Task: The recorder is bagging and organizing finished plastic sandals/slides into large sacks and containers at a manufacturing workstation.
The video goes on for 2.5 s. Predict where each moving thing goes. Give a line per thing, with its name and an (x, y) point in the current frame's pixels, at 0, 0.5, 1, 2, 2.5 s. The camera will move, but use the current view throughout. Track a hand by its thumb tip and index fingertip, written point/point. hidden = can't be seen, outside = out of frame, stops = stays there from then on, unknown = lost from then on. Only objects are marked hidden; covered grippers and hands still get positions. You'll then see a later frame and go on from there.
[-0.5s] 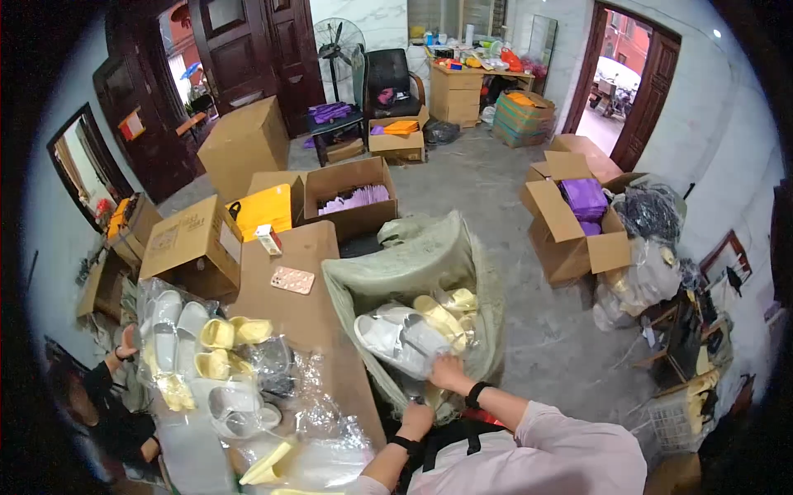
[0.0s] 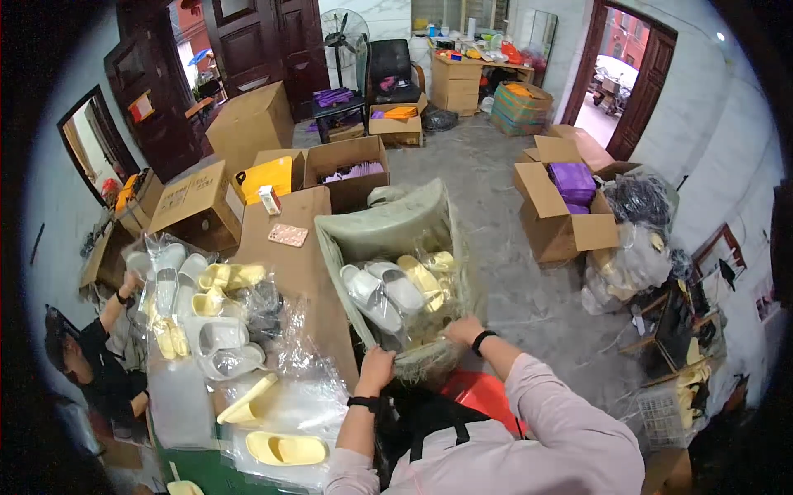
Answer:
large green woven sack: (394, 275) (405, 269) (393, 249) (399, 262) (389, 266)
bunch of bagged white and yellow slides: (226, 339) (226, 339) (226, 339) (209, 247) (395, 285)
left hand: (390, 363)/(394, 357) (410, 361)/(411, 359) (406, 367)/(405, 362) (406, 376)/(403, 374) (411, 370)/(430, 361)
right hand: (436, 336)/(454, 338) (464, 322)/(478, 321) (237, 334)/(234, 290) (243, 217)/(246, 207) (400, 304)/(404, 300)

